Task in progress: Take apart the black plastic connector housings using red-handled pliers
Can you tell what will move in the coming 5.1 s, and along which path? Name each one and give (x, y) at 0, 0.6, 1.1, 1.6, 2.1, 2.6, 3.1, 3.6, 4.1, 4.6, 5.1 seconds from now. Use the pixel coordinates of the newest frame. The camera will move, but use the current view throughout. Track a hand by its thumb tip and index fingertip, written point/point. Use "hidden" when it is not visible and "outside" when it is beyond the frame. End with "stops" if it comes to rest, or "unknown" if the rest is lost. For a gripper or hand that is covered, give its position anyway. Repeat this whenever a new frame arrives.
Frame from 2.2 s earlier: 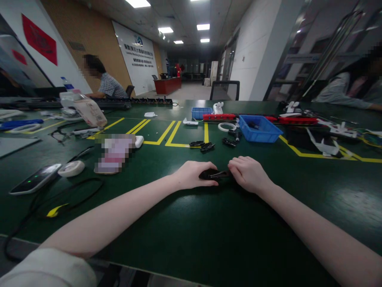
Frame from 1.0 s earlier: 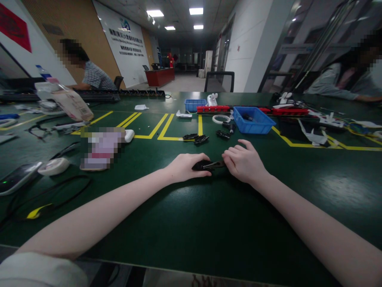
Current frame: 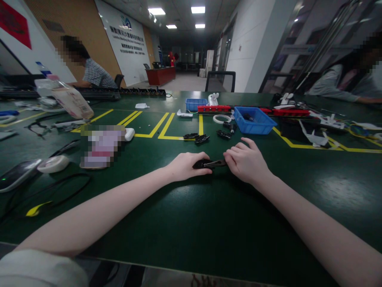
red-handled needle-nose pliers: (223, 163) (224, 164) (223, 165) (223, 163) (222, 164) (222, 165) (222, 166) (221, 165) (224, 161) (232, 160) (231, 155)
right hand: (224, 154)/(227, 162) (225, 155)/(227, 163) (223, 156)/(225, 164) (224, 154)/(226, 161) (223, 155)/(225, 162) (223, 155)/(224, 163) (223, 157)/(226, 166) (221, 157)/(225, 164) (226, 154)/(229, 159) (233, 168)/(232, 150) (240, 159)/(247, 130)

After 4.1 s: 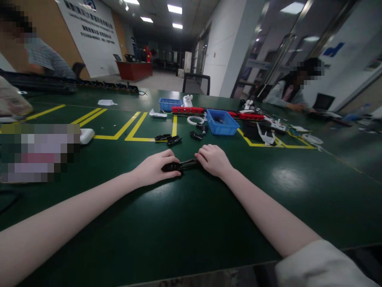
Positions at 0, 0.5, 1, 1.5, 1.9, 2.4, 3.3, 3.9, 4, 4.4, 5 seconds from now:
red-handled needle-nose pliers: (195, 162) (202, 160) (200, 155) (203, 157) (208, 155) (199, 161) stops
right hand: (196, 155)/(200, 159) (202, 168)/(203, 151) (207, 159)/(214, 132) (208, 152)/(212, 142) (216, 154)/(220, 146) (209, 162)/(214, 148) (207, 161)/(215, 150) stops

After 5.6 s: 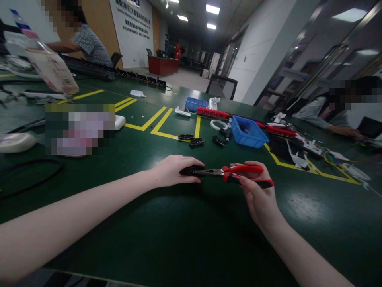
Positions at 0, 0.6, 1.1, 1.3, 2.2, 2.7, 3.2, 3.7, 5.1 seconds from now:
left hand: (198, 182)/(204, 167) (198, 183)/(204, 168) (198, 184)/(205, 168) (198, 185)/(205, 169) (199, 184)/(204, 171) (200, 186)/(205, 169) (202, 186)/(200, 170) (202, 186)/(193, 174) (201, 188)/(189, 180)

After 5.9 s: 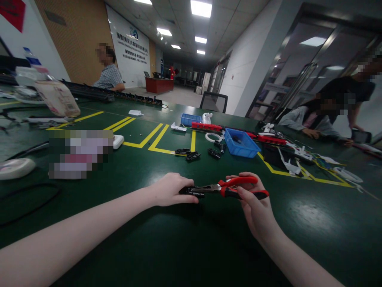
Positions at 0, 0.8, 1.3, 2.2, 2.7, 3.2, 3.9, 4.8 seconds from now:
red-handled needle-nose pliers: (223, 188) (224, 189) (225, 188) (226, 189) (230, 184) (224, 179) (220, 187) (216, 190)
left hand: (199, 201)/(189, 195) (200, 202)/(188, 196) (198, 202)/(192, 189) (198, 203)/(193, 189) (199, 201)/(194, 190) (192, 206)/(195, 190) (192, 203)/(192, 189) (193, 200)/(187, 191)
right hand: (237, 185)/(242, 175) (238, 185)/(241, 175) (239, 183)/(241, 175) (239, 182)/(241, 175) (245, 179)/(247, 172) (232, 177)/(241, 170) (229, 201)/(234, 172) (214, 200)/(216, 186)

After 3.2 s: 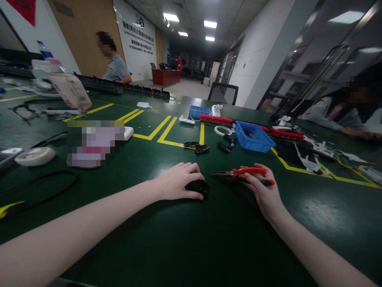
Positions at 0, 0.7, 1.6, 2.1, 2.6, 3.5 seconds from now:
red-handled needle-nose pliers: (235, 174) (230, 181) (228, 184) (224, 187) (226, 188) (228, 189)
left hand: (202, 199)/(205, 183) (202, 196)/(202, 182) (203, 194)/(196, 184) stops
right hand: (245, 172)/(254, 165) (239, 196)/(246, 166) (226, 195)/(227, 180) (222, 198)/(224, 184) (222, 197)/(227, 188) (225, 198)/(229, 188)

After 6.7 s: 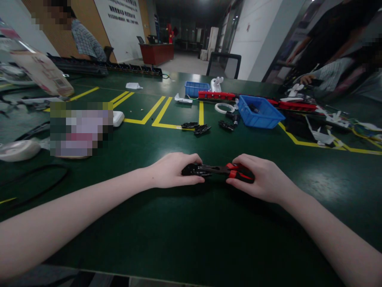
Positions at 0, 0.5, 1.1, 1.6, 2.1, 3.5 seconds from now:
right hand: (228, 179)/(232, 170) (228, 176)/(230, 164) (226, 183)/(228, 166) (226, 185)/(230, 172) (231, 180)/(225, 166) (229, 180)/(227, 175)

